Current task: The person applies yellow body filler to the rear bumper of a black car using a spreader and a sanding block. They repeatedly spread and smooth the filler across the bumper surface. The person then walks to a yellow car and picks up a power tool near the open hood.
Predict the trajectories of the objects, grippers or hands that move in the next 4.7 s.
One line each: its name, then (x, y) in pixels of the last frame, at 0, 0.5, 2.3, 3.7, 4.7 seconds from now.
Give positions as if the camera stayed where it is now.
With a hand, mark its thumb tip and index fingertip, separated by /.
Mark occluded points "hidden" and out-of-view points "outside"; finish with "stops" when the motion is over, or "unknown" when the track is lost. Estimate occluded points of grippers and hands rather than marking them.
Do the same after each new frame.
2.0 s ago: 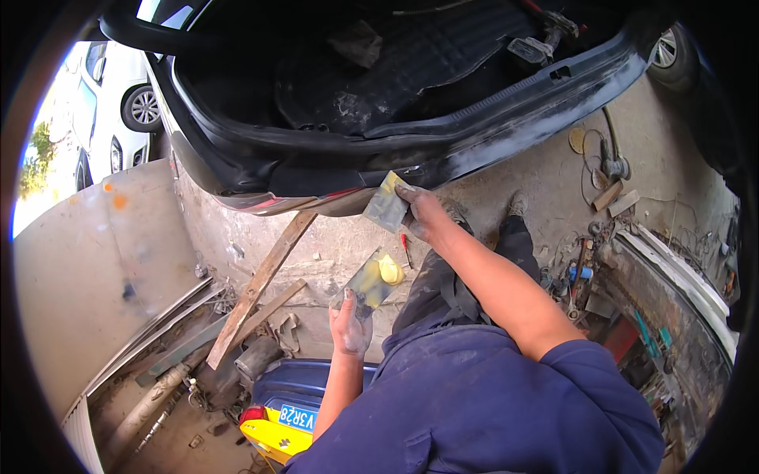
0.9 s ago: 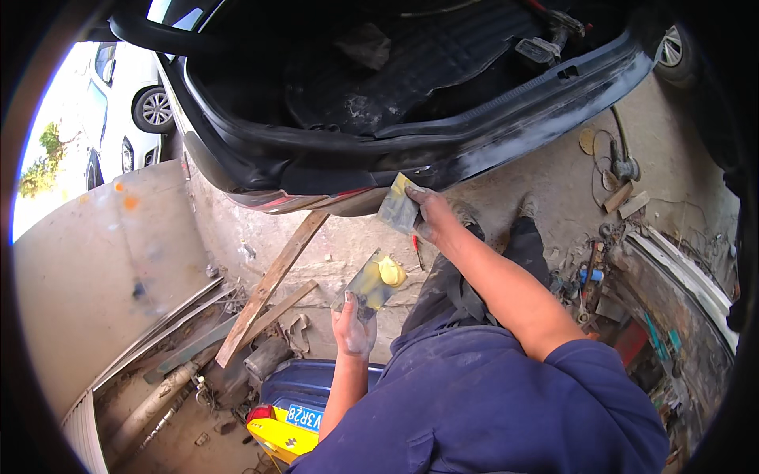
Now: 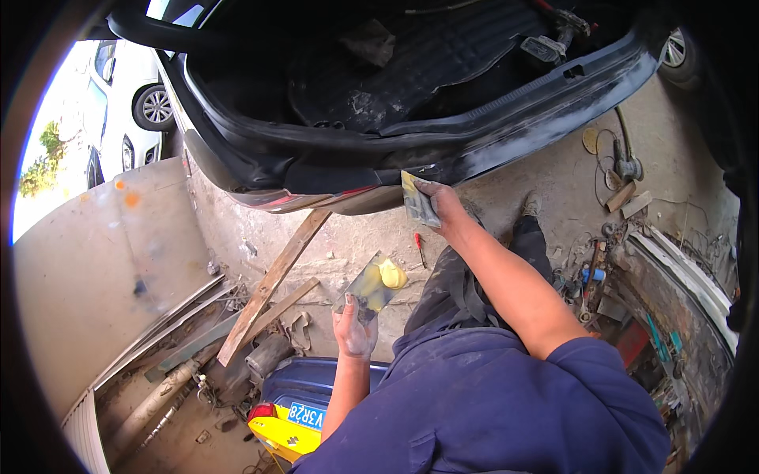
metal plate with yellow filler: (376, 283) (378, 282) (421, 230) (624, 242) (652, 267)
thin metal filler spreader: (419, 199) (409, 206) (535, 217) (646, 294) (684, 280)
left hand: (348, 295)/(358, 279) (350, 294)/(364, 275) (387, 243)/(406, 216) (607, 274)/(609, 244) (643, 297)/(640, 259)
right hand: (417, 182)/(407, 183) (407, 185)/(400, 188) (543, 209)/(536, 195) (645, 299)/(658, 286) (674, 298)/(689, 278)

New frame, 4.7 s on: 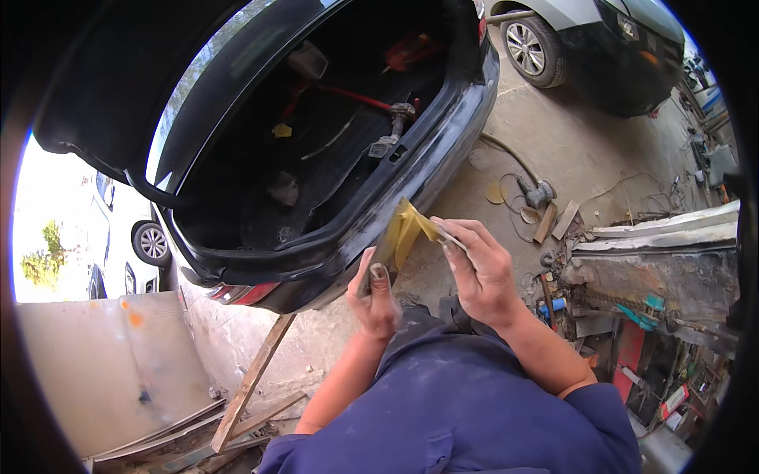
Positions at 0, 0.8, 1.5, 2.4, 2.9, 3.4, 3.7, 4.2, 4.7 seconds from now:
metal plate with yellow filler: (391, 243) (392, 237) (408, 241) (388, 211) (376, 165) (368, 157) stops
thin metal filler spreader: (439, 231) (442, 236) (437, 243) (435, 227) (444, 232) (445, 190) (441, 189) (418, 217) (441, 186)
left hand: (377, 264)/(386, 245) (360, 246)/(378, 225) (396, 263)/(404, 253) (363, 206)/(386, 202) (358, 156)/(370, 157) (356, 150)/(365, 148) stops
right hand: (449, 251)/(440, 225) (458, 246)/(444, 216) (441, 267)/(433, 242) (425, 249)/(419, 219) (448, 232)/(448, 225) (443, 192)/(447, 185) (436, 195)/(444, 184) (417, 225)/(424, 210) (437, 193)/(445, 181)

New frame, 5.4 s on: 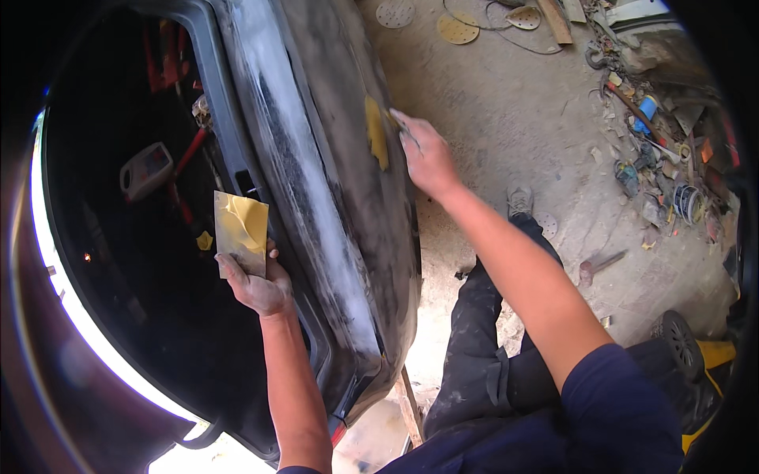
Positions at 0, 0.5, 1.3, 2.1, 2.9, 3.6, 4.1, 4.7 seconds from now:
thin metal filler spreader: (401, 126) (389, 181) (401, 245) (399, 240) (395, 249) (389, 232) (410, 238) (424, 244)
left hand: (215, 259)/(229, 231) (216, 256)/(231, 230) (222, 252)/(242, 220) (219, 254)/(241, 220) (219, 254)/(240, 219) (222, 253)/(241, 220) (221, 254)/(240, 220) (224, 250)/(246, 215)
right hand: (405, 133)/(396, 110) (393, 195)/(383, 166) (416, 274)/(389, 286) (419, 266)/(394, 280) (414, 274)/(392, 289) (409, 255)/(387, 273) (429, 264)/(404, 280) (441, 270)/(415, 276)

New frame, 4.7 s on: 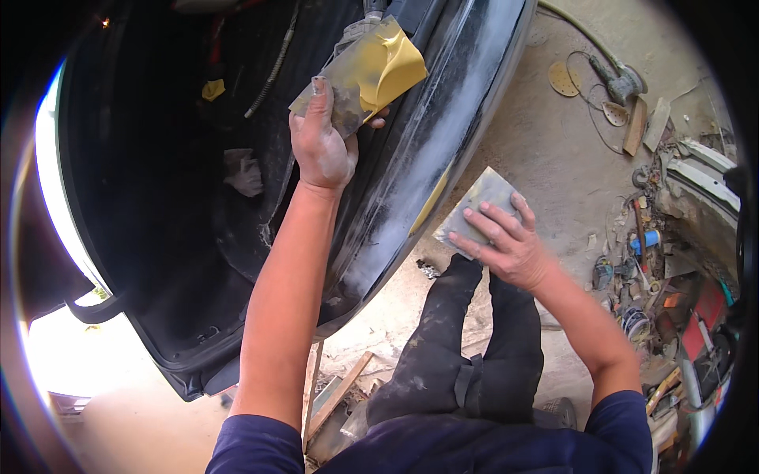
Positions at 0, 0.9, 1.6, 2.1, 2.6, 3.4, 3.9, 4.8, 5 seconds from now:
metal plate with yellow filler: (359, 78) (373, 120) (477, 229) outside outside outside stops
thin metal filler spreader: (480, 214) (569, 262) (637, 321) (604, 162) (549, 29) (529, 10) outside (548, 23) outside
left hand: (316, 79)/(357, 69) (321, 127)/(367, 104) (391, 231)/(463, 193) outside outside outside stops
right hand: (480, 245)/(456, 237) (563, 282)/(563, 244) (608, 352)/(654, 320) (608, 191)/(611, 148) (557, 32)/(548, 24) (531, 28)/(532, 3) (535, 5)/outside (552, 42)/(551, 17) outside

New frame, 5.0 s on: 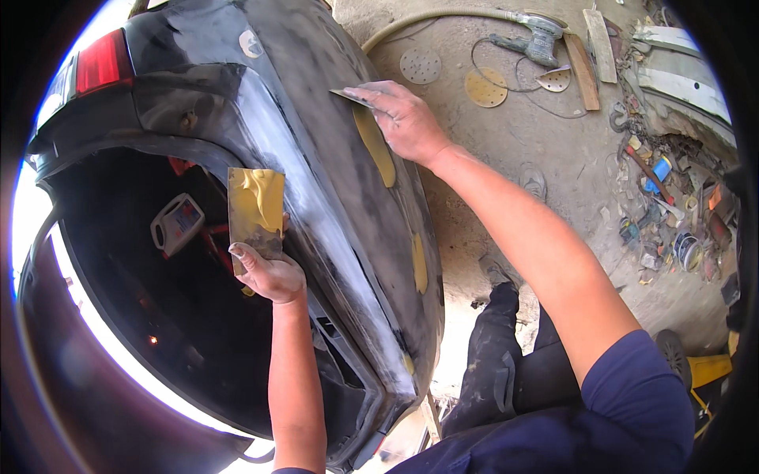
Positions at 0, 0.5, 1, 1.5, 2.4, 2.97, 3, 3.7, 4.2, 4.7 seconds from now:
metal plate with yellow filler: (256, 216) (258, 210) (366, 275) (311, 260) (288, 223) (287, 225) (288, 224) (291, 226) stops
thin metal filler spreader: (359, 98) (407, 216) (460, 251) (434, 269) (414, 240) (411, 232) (410, 235) (417, 222) (423, 188) (401, 208)
left hand: (229, 251)/(243, 208) (232, 245)/(249, 206) (335, 311)/(359, 276) (287, 310)/(310, 273) (267, 254)/(283, 227) (264, 259)/(276, 219) (265, 258)/(276, 219) (272, 259)/(292, 227) (277, 260)/(295, 226) (272, 268)/(295, 226)
right hand: (382, 109)/(355, 90) (422, 228)/(397, 204) (478, 272)/(467, 243) (456, 286)/(431, 272) (424, 252)/(410, 229) (412, 245)/(410, 219) (411, 248)/(408, 222) (412, 211)/(415, 212) (424, 176)/(421, 166) (408, 205)/(397, 184)

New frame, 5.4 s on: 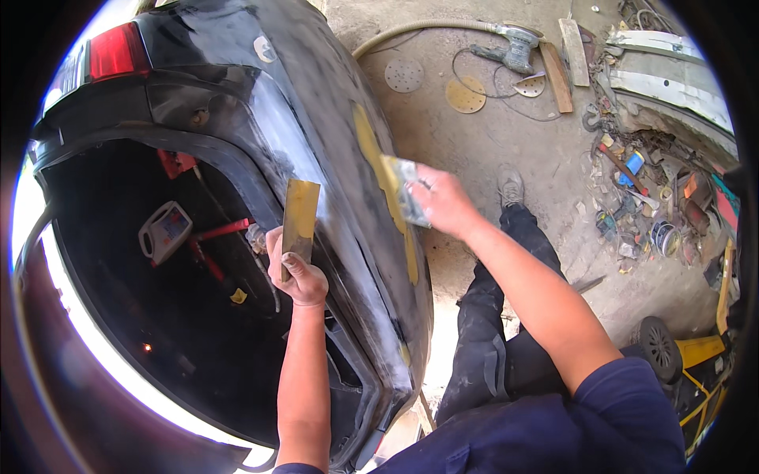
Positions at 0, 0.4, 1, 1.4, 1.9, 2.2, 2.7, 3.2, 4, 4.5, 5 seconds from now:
thin metal filler spreader: (406, 190) (410, 218) (371, 134) (360, 67) (372, 135) (399, 216) (397, 135) (384, 141) (423, 210) (413, 247) (417, 249)
left hand: (287, 255)/(302, 221) (290, 253)/(303, 225) (297, 249)/(308, 228) (296, 250)/(307, 227) (287, 253)/(303, 222) (281, 254)/(296, 220) (273, 254)/(286, 225) (271, 255)/(280, 223) (274, 251)/(284, 217) (272, 253)/(286, 218) (284, 252)/(299, 222)
right hand: (410, 184)/(402, 170) (407, 201)/(401, 204) (359, 107)/(362, 119) (358, 49)/(351, 59) (385, 145)/(369, 126) (420, 228)/(397, 210) (409, 143)/(399, 131) (397, 150)/(387, 138) (433, 216)/(425, 202) (418, 257)/(410, 235) (417, 235)/(416, 238)

